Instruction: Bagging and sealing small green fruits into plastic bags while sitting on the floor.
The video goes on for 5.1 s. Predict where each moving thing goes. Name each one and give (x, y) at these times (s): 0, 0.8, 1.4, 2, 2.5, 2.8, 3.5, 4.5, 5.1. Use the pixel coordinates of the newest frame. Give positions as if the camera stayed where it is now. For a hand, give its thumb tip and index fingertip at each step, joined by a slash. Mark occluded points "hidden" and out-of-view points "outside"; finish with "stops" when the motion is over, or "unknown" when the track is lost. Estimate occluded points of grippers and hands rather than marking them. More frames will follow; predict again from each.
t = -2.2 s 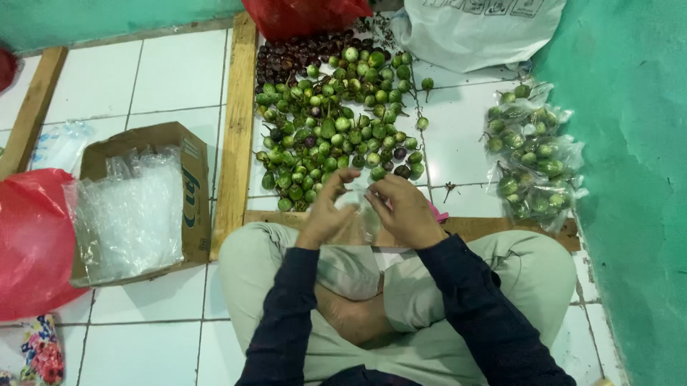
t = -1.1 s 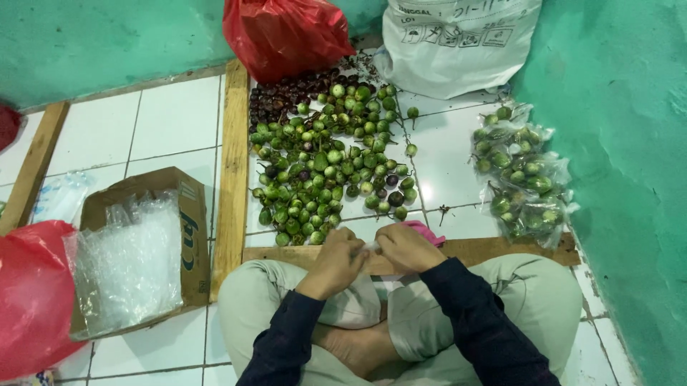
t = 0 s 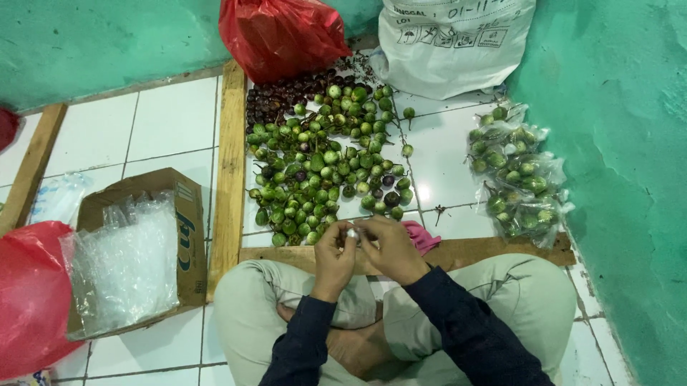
small clear bag of green fruits: (353, 240) (347, 236) (369, 216) (489, 146) (533, 147) (532, 142) (522, 145) stops
pink cloth: (421, 237) (421, 237) (421, 237) (421, 237) (421, 237) (421, 237) (407, 247) (367, 231) (355, 238)
left hand: (349, 233)/(356, 228) (348, 230)/(349, 230) (373, 211)/(372, 217) (483, 156)/(465, 146) (532, 174)/(531, 158) (506, 200)/(512, 192) (391, 248)/(386, 247) (359, 226)/(355, 222) (345, 218)/(341, 234)
right hand: (360, 236)/(351, 225) (350, 232)/(349, 223) (368, 231)/(370, 212) (509, 141)/(510, 138) (543, 154)/(563, 152) (531, 146)/(544, 144) (432, 211)/(436, 206) (395, 212)/(392, 207) (350, 220)/(361, 221)

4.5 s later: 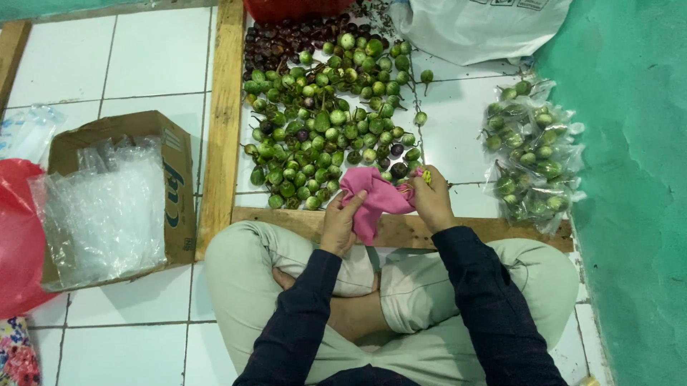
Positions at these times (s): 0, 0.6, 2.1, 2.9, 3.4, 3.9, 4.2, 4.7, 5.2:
pink cloth: (372, 198) (362, 206) (358, 208) (358, 212) (367, 196) (403, 173) (413, 167) (363, 186) (377, 192)
small round green fruit: hidden hidden hidden hidden hidden hidden (375, 169) (361, 199) (368, 205)
left hand: (366, 193)/(361, 188) (356, 184)/(350, 201) (341, 183)/(342, 189) (342, 188)/(338, 181) (374, 201)/(359, 185) (372, 181)/(366, 168) (380, 173)/(370, 166) (373, 201)/(372, 195) (371, 212)/(368, 199)
right hand: (407, 182)/(404, 177) (363, 187)/(370, 188) (394, 181)/(391, 198) (363, 202)/(363, 198) (361, 194)/(364, 196) (399, 174)/(408, 164) (409, 170)/(417, 159) (371, 194)/(370, 178) (373, 205)/(371, 205)

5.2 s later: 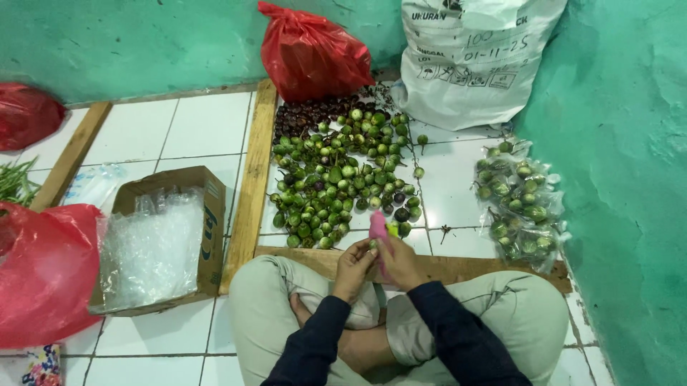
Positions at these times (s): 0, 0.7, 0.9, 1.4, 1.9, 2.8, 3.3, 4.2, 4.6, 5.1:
pink cloth: (380, 233) (380, 252) (369, 264) (399, 307) (392, 300) (393, 178) (391, 174) (371, 180) (389, 189) (382, 194)
small round green fruit: (372, 246) (380, 270) (383, 279) (392, 310) (380, 297) (382, 185) (382, 183) (376, 188) (373, 191) (365, 194)
left hand: (375, 251)/(373, 240) (371, 266)/(363, 257) (375, 278)/(351, 249) (369, 309)/(369, 290) (380, 298)/(381, 281) (378, 189)/(380, 177) (377, 182)/(382, 183) (374, 181)/(378, 187) (381, 195)/(373, 185) (367, 200)/(363, 196)
right hand: (376, 241)/(375, 244) (377, 268)/(376, 263) (369, 281)/(366, 271) (412, 283)/(409, 306) (396, 310)/(387, 298) (393, 184)/(390, 171) (396, 165)/(406, 152) (378, 172)/(373, 183) (375, 173)/(375, 182) (385, 177)/(384, 180)

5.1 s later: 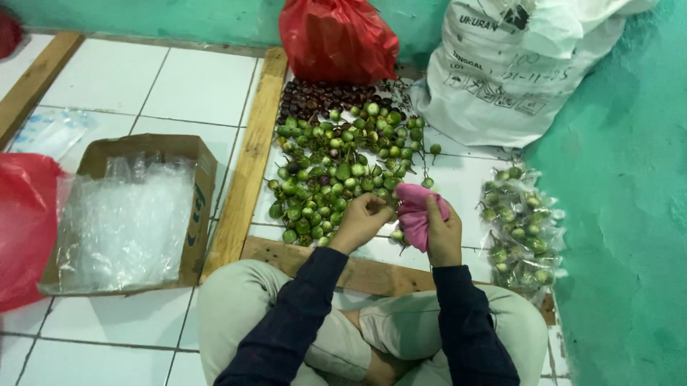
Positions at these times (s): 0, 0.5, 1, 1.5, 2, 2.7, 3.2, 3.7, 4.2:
pink cloth: (416, 212) (395, 228) (384, 229) (388, 232) (383, 244) (424, 231) (424, 227) (430, 227) (431, 227)
small round green fruit: (388, 204) (385, 219) (380, 222) (375, 224) (381, 224) (373, 260) (378, 265) (383, 268) (386, 270)
left hand: (390, 210)/(384, 205) (399, 220)/(394, 214) (370, 224)/(370, 231) (375, 217)/(376, 222) (380, 217)/(379, 222) (376, 267)/(372, 264) (381, 263)/(371, 263) (387, 272)/(381, 265) (390, 275)/(384, 268)
right hand: (424, 194)/(420, 197) (407, 212)/(400, 224) (378, 230)/(384, 237) (399, 214)/(405, 198) (393, 223)/(386, 228) (428, 241)/(433, 220) (435, 220)/(434, 209) (440, 219)/(437, 209) (441, 219)/(439, 210)

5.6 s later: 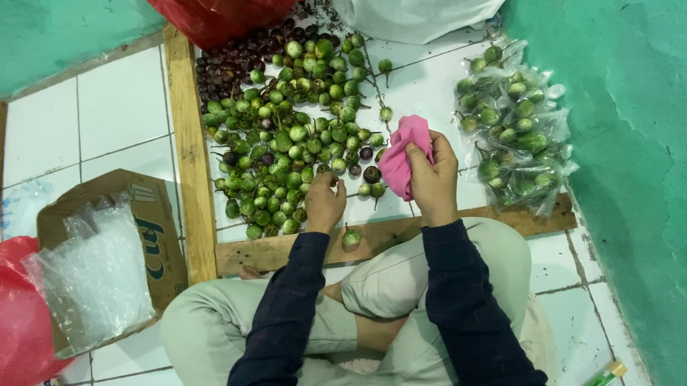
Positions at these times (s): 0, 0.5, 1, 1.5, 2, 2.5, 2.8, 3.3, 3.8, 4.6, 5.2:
pink cloth: (405, 155) (387, 163) (340, 174) (316, 205) (319, 206) (336, 209) (323, 209) (321, 210) (333, 209) (320, 214) (325, 216)
small round green fruit: (325, 174) (318, 171) (335, 168) (319, 188) (308, 192) (325, 199) (317, 190) (320, 188) (323, 197) (326, 197) (312, 193)
left hand: (339, 183)/(337, 183) (321, 170)/(322, 167) (339, 163)/(345, 164) (307, 186)/(311, 187) (310, 197)/(303, 181) (329, 208)/(323, 187) (312, 197)/(307, 180) (317, 196)/(312, 181) (329, 206)/(315, 182) (314, 196)/(323, 193) (309, 197)/(310, 175)
right hand: (409, 146)/(410, 134) (390, 151)/(391, 141) (338, 174)/(339, 157) (313, 189)/(308, 184) (322, 177)/(313, 191) (333, 177)/(324, 190) (314, 186)/(311, 191) (314, 182)/(306, 189) (327, 177)/(320, 178) (320, 180)/(311, 184) (326, 187)/(315, 187)

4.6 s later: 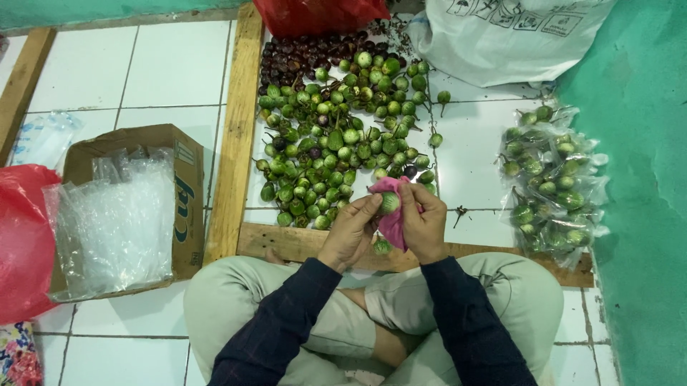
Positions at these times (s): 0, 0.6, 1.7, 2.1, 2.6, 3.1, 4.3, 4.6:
pink cloth: (392, 216) (392, 219) (395, 217) (387, 220) (387, 219) (385, 227) (425, 201) (426, 202)
small round green fruit: (389, 202) (386, 193) (372, 194) (375, 194) (382, 193) (383, 192) (359, 237) (359, 239)
left hand: (379, 198)/(388, 197) (386, 196)/(388, 176) (377, 204)/(375, 186) (373, 195)/(374, 182) (377, 197)/(381, 191) (379, 195)/(378, 184) (367, 245)/(358, 242) (369, 246)/(359, 244)
right hand: (402, 183)/(389, 184) (401, 191)/(389, 189) (383, 202)/(379, 192) (379, 194)/(373, 182) (397, 185)/(380, 187) (393, 199)/(390, 216) (440, 177)/(432, 183) (440, 178)/(431, 184)

